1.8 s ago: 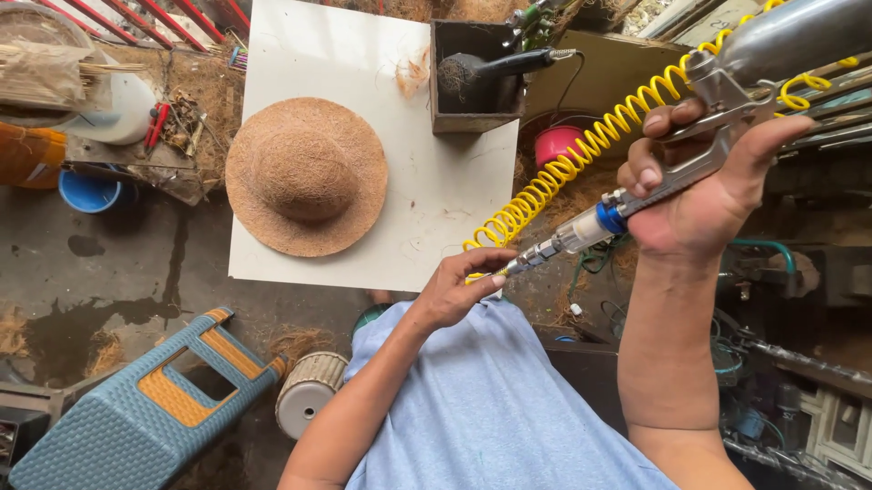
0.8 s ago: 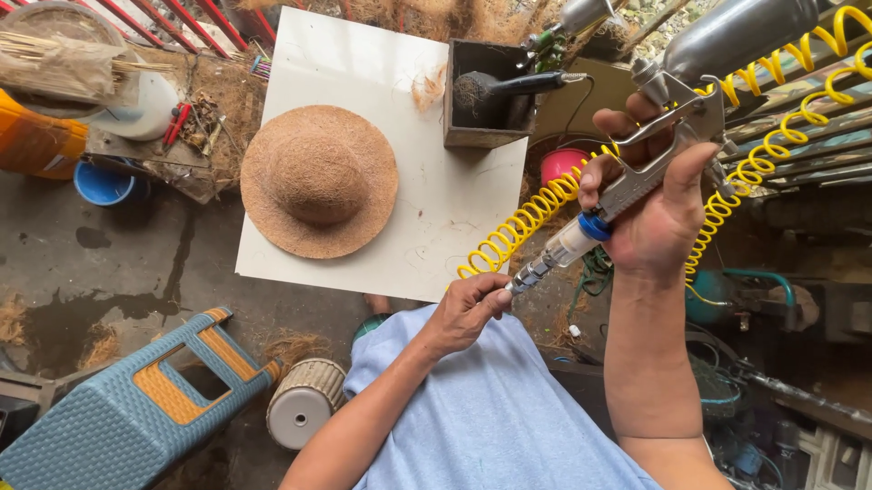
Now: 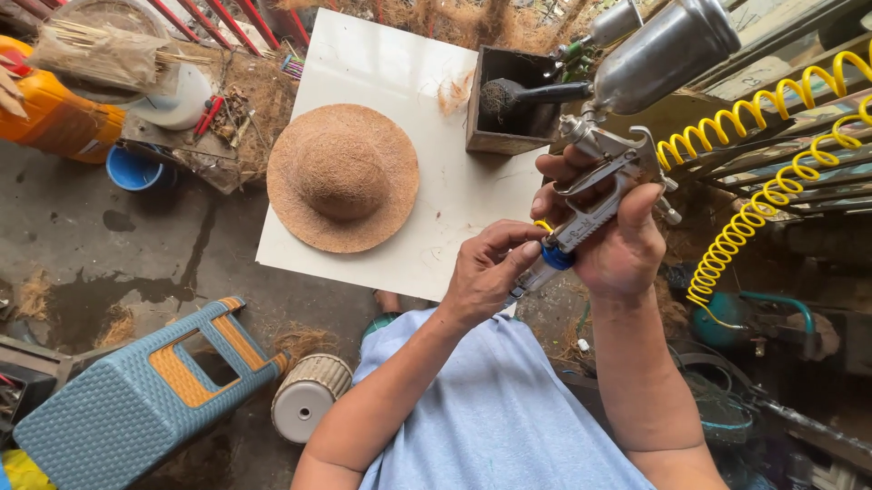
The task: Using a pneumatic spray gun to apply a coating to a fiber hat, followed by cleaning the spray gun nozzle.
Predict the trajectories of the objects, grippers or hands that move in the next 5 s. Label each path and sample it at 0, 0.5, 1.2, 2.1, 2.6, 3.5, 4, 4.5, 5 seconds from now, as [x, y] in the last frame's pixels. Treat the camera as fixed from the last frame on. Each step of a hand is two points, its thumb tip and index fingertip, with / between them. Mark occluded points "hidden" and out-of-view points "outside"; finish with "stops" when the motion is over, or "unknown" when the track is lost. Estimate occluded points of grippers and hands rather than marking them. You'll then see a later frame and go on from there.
silver spray gun with lidded cup: [620, 143] [599, 153] [575, 166] [548, 182] [556, 174] [449, 198] [435, 188] [429, 170] [434, 188]
brown fiber hat: [342, 177] [342, 177] [342, 177] [342, 177] [342, 177] [342, 177] [342, 177] [334, 164] [330, 153]
yellow coiled air hose: [743, 120] [730, 126] [721, 132] [712, 139] [718, 142] [596, 186] [587, 210] [559, 166] [582, 191]
left hand: [537, 247]/[546, 234] [527, 245]/[535, 227] [531, 251]/[538, 240] [519, 263]/[525, 255] [523, 254]/[527, 241] [399, 277]/[389, 262] [347, 243]/[333, 251] [344, 229]/[319, 221] [343, 217]/[327, 204]
right hand: [653, 194]/[570, 154] [636, 196]/[552, 154] [612, 203]/[522, 170] [587, 227]/[509, 219] [580, 226]/[511, 249] [436, 222]/[448, 232] [416, 209]/[432, 221] [408, 188]/[423, 205] [417, 203]/[430, 220]

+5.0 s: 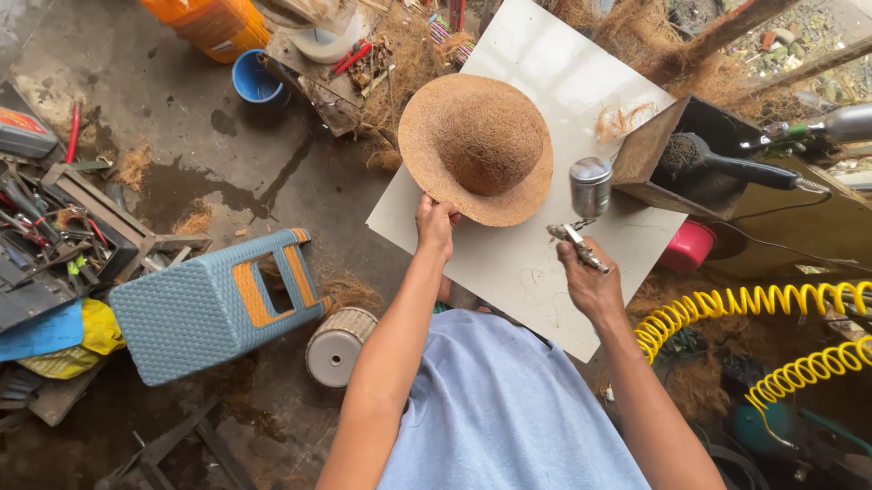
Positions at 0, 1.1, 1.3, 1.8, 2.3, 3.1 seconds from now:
silver spray gun with lidded cup: [580, 229] [587, 167] [582, 161] [577, 152] [576, 167] [573, 119]
brown fiber hat: [476, 150] [478, 135] [475, 128] [477, 120] [474, 121] [480, 111]
yellow coiled air hose: [756, 299] [726, 250] [723, 243] [719, 197] [718, 225] [738, 198]
left hand: [454, 210]/[442, 191] [450, 191]/[441, 188] [444, 188]/[436, 183] stops
right hand: [559, 238]/[560, 257] [559, 170]/[562, 199] [555, 168]/[558, 198] [550, 154]/[558, 179] [550, 168]/[557, 193] [543, 136]/[554, 159]

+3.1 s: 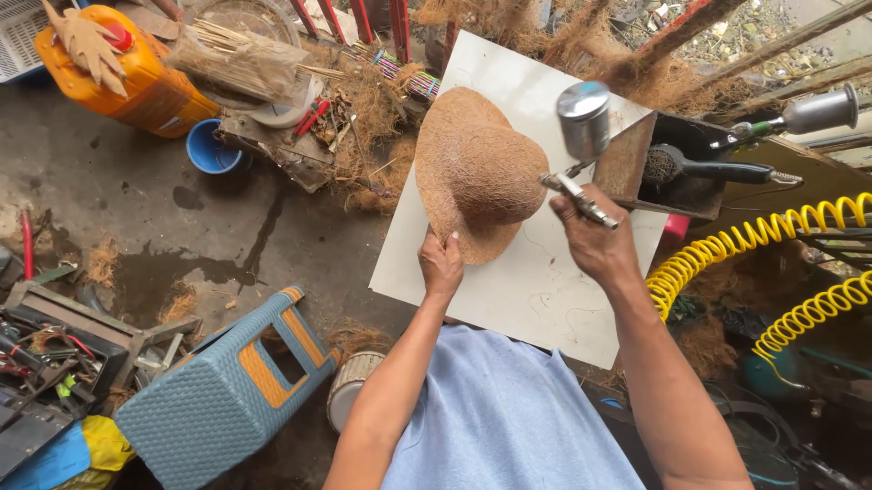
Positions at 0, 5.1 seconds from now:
brown fiber hat: [477, 174] [492, 206]
yellow coiled air hose: [756, 234] [817, 180]
left hand: [449, 238]/[447, 231] [706, 329]/[699, 323]
right hand: [550, 196]/[563, 212] outside

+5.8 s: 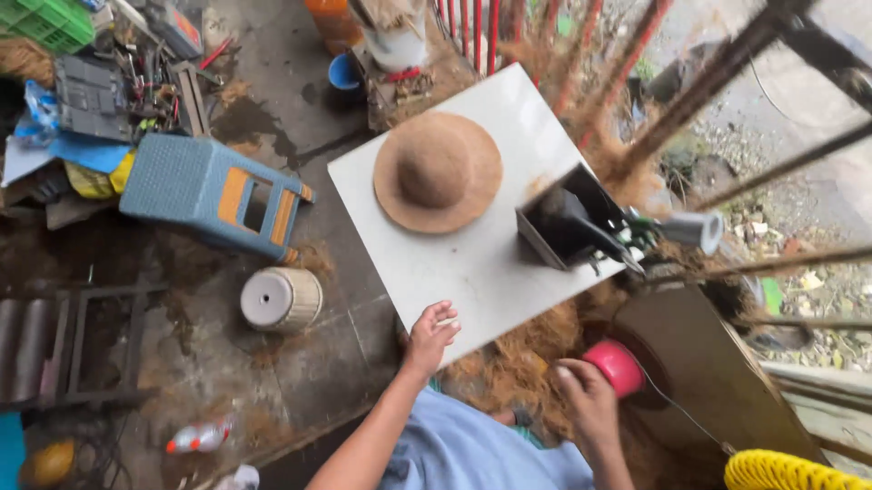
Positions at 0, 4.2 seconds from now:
left hand: [457, 324]/[450, 305] outside
right hand: [559, 371]/[558, 364] outside

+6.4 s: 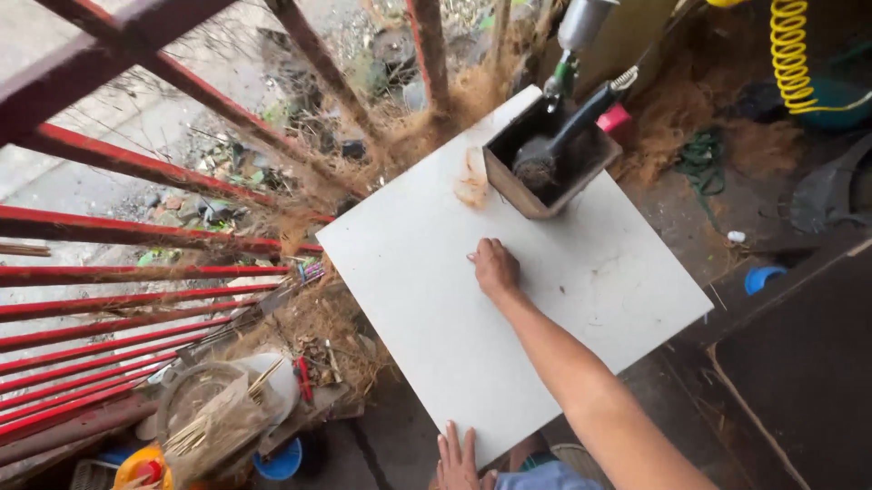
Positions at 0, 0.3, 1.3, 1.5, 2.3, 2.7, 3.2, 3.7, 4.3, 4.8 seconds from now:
green-handled spray gun with open cup: [570, 54] [570, 54] [531, 71] [529, 74] [567, 244] [606, 351] [603, 369] [609, 370] [608, 369] [600, 359]
left hand: [504, 465]/[470, 429] [501, 463]/[467, 426] [606, 65]/[559, 18] [598, 62]/[572, 35] [673, 274]/[620, 218] [638, 456]/[594, 421] outside/[573, 482] outside/[575, 480] outside/[577, 473] [601, 482]/[570, 452]
right hand: [472, 257]/[483, 260] [475, 264]/[483, 261] [670, 344]/[667, 342] [684, 332]/[680, 336] outside outside/[702, 489] outside outside outside outside

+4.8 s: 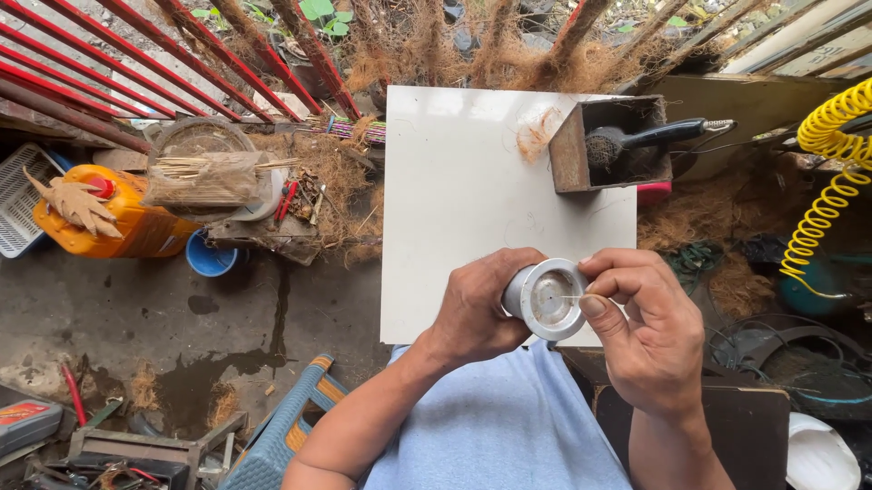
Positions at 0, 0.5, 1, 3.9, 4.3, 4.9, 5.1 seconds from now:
green-handled spray gun with open cup: [549, 298] [547, 297] [540, 299] hidden [554, 442] [468, 390] [507, 424]
right hand: [586, 293]/[592, 294] [582, 293]/[591, 295] [566, 298]/[567, 300] outside outside [531, 487]/[518, 467] [526, 485]/[514, 465]

